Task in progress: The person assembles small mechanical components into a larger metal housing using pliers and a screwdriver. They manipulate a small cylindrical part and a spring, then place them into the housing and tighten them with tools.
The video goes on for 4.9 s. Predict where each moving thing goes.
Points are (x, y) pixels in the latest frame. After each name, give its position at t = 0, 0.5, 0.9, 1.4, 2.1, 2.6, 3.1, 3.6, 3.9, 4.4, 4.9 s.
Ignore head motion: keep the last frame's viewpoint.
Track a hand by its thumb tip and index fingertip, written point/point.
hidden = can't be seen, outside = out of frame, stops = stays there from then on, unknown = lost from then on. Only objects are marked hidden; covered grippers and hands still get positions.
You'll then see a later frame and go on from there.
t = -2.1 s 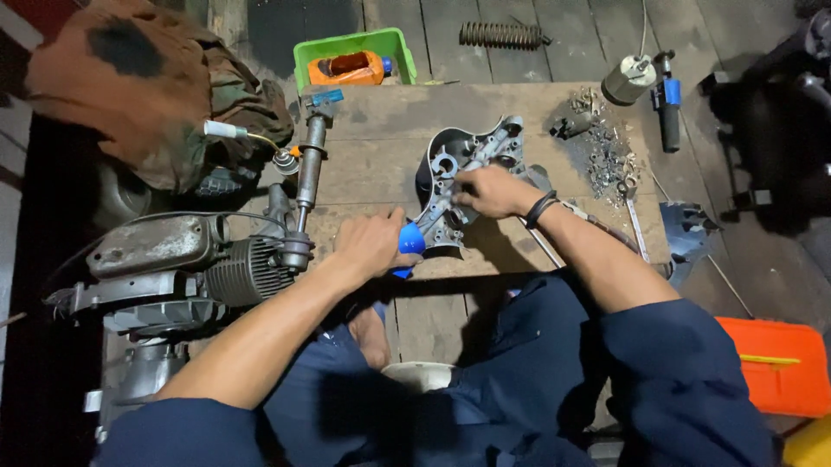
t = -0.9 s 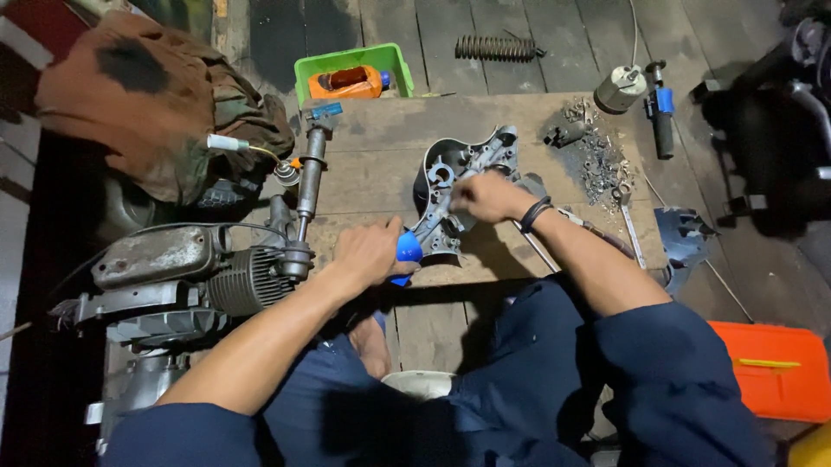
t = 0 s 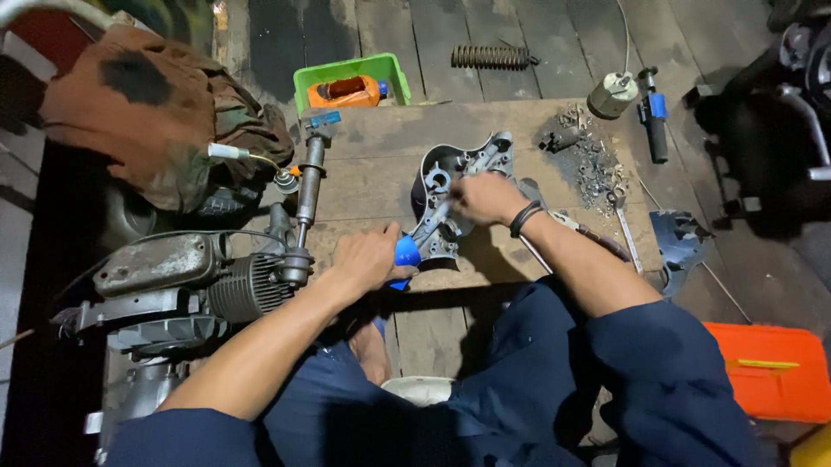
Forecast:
small dark gray piece: (453, 193) (459, 179) (459, 184) (456, 185) (464, 173) (443, 201) (458, 184) (458, 180) (463, 178) (443, 207) (454, 181)
right hand: (453, 211)/(454, 201) (469, 183)/(477, 187) (457, 203)/(466, 197) (461, 211)/(467, 201) (469, 196)/(472, 184) (448, 215)/(454, 209) (464, 194)/(468, 195) (463, 213)/(463, 194) (469, 201)/(472, 185) (442, 220)/(446, 212) (461, 189)/(461, 187)

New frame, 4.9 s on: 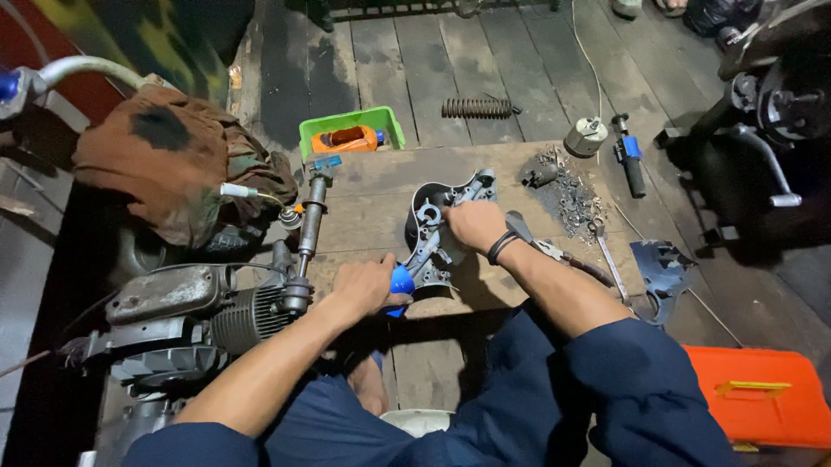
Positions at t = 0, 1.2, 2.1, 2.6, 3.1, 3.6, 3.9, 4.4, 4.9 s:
small dark gray piece: (445, 213) (444, 209) (438, 235) (449, 213) (438, 233) (450, 211) (443, 227) (446, 224) (448, 214)
right hand: (451, 220)/(452, 219) (453, 235)/(451, 219) (433, 246)/(441, 239) (453, 235)/(462, 222) (437, 244)/(444, 239) (452, 232)/(460, 223) (439, 237)/(446, 231) (445, 240)/(457, 234) (450, 236)/(456, 226)

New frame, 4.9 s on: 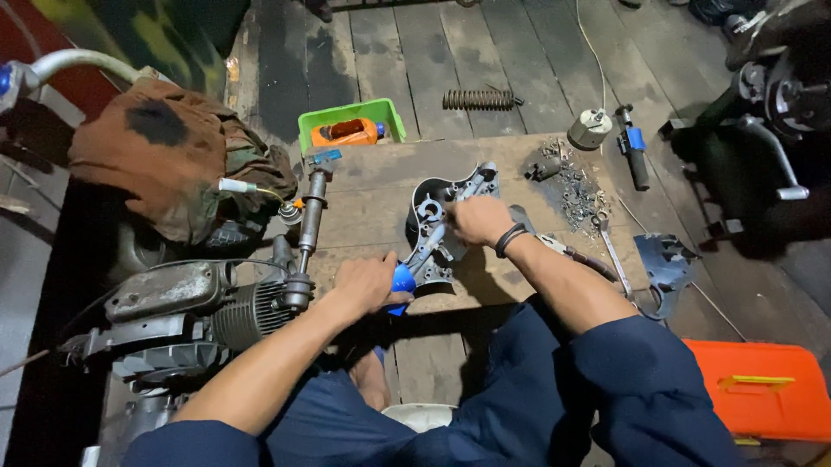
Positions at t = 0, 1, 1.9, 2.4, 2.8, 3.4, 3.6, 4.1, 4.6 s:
small dark gray piece: (449, 209) (454, 205) (442, 229) (455, 209) (448, 218) (457, 205) (449, 213) (454, 216) (459, 213)
right hand: (452, 232)/(458, 221) (452, 218)/(463, 214) (437, 237)/(443, 232) (454, 223)/(460, 219) (444, 231)/(453, 227) (455, 212)/(461, 208) (449, 228)/(455, 223) (452, 228)/(454, 223) (453, 224)/(461, 224)

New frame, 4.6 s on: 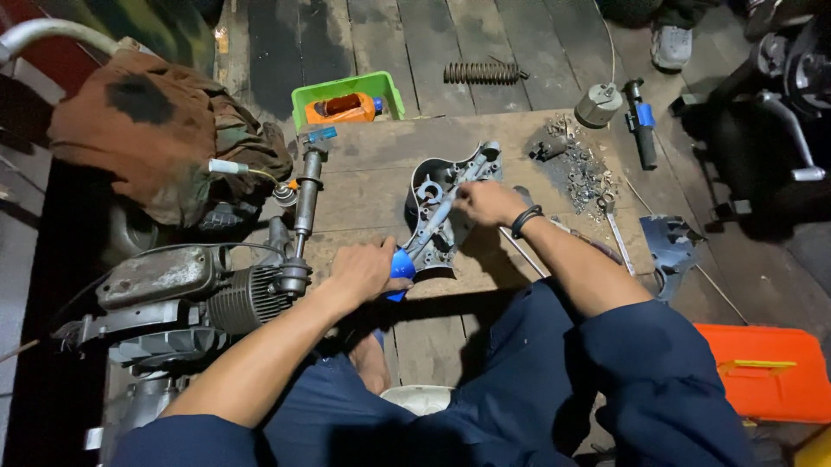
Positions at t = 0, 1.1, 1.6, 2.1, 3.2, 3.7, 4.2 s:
small dark gray piece: (460, 195) (455, 204) (456, 208) (453, 212) (453, 210) (468, 188) (457, 203)
right hand: (454, 206)/(462, 205) (453, 219)/(454, 212) (459, 218)/(452, 208) (457, 224)/(452, 212) (465, 227)/(453, 209) (478, 198)/(472, 191) (458, 212)/(457, 205)

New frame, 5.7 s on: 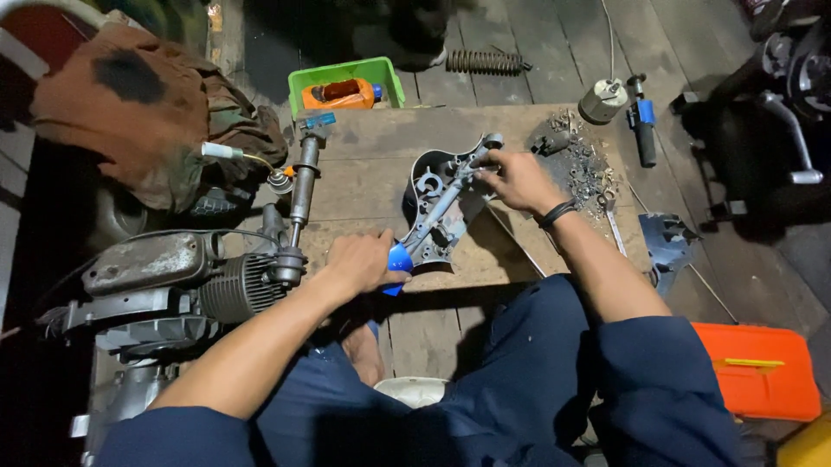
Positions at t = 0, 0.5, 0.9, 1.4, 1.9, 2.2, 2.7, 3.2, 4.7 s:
small dark gray piece: (480, 162) (471, 159) (465, 161) (449, 171) (446, 180) (448, 192) (484, 168) (446, 177) (544, 194)
thin metal pin: hidden (471, 167) (447, 169) (430, 184) (433, 186) (436, 192) (387, 165) (409, 195) (507, 204)
left hand: (408, 281)/(383, 250) (394, 265)/(371, 232) (387, 263)/(366, 229) (428, 195)/(422, 178) (427, 188)/(417, 194) (424, 195)/(420, 201) (378, 172)/(367, 176) (402, 179)/(407, 185) (508, 207)/(501, 203)
right hand: (478, 176)/(480, 167) (464, 172)/(472, 157) (457, 169)/(459, 159) (444, 187)/(441, 177) (445, 189)/(440, 184) (445, 198)/(444, 200) (486, 173)/(490, 174) (449, 178)/(438, 169) (540, 210)/(546, 183)

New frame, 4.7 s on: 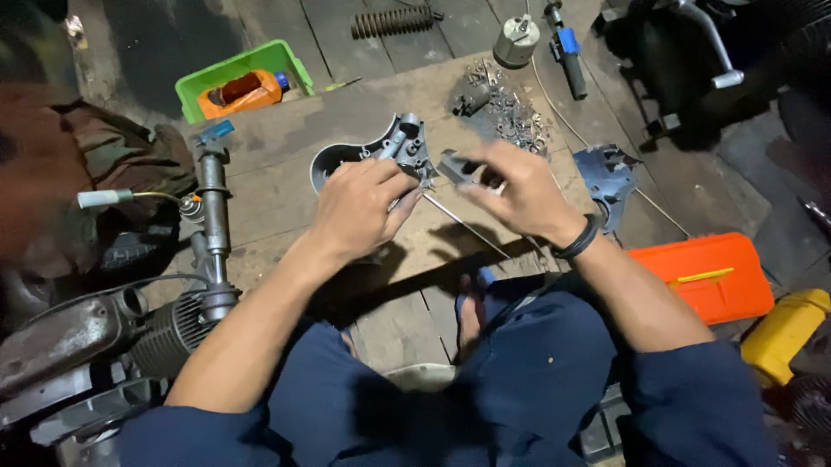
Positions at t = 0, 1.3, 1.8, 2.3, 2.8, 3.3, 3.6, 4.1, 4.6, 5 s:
small dark gray piece: (454, 169) (434, 176) (418, 185) (420, 173) (420, 173) (422, 168) (426, 168) (428, 183) (422, 164) (419, 164)
thin metal pin: (418, 189) (413, 192) (405, 199) (398, 183) (399, 184) (400, 177) (396, 166) (373, 158) (399, 180) (400, 176)
left hand: (418, 193)/(413, 188) (407, 197)/(407, 190) (401, 208)/(404, 204) (404, 190)/(409, 184) (405, 190)/(408, 179) (400, 182)/(400, 174) (388, 164)/(391, 159) (371, 158)/(375, 155) (406, 184)/(405, 174) (404, 185)/(402, 172)
right hand: (454, 187)/(454, 157) (431, 186)/(428, 175) (415, 194)/(409, 180) (417, 187)/(415, 173) (416, 187)/(416, 177) (418, 182)/(420, 177) (422, 180)/(422, 178) (424, 193)/(423, 183) (418, 172)/(423, 169) (417, 176)/(422, 169)

